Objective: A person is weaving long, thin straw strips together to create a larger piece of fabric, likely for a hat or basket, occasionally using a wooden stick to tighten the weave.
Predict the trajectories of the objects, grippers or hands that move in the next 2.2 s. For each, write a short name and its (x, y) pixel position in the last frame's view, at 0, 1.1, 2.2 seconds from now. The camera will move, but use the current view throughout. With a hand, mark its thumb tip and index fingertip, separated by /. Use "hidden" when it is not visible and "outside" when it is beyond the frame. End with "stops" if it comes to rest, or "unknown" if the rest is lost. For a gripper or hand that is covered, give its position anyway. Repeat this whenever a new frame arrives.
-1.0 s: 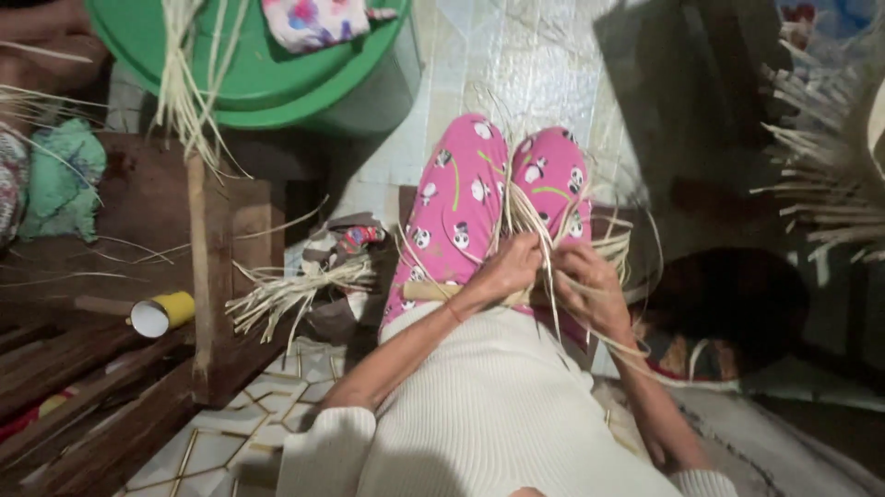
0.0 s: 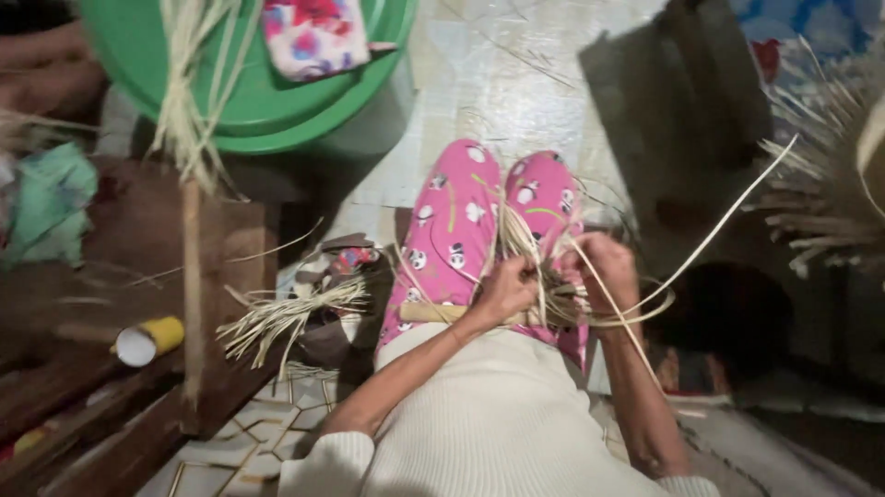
partly woven straw piece with loose strips: (553, 287) (550, 279) (510, 266)
left hand: (536, 287)/(539, 275) (529, 268)/(519, 276) (448, 300)/(448, 267)
right hand: (582, 239)/(569, 248) (658, 250)/(657, 256) (570, 119)/(594, 66)

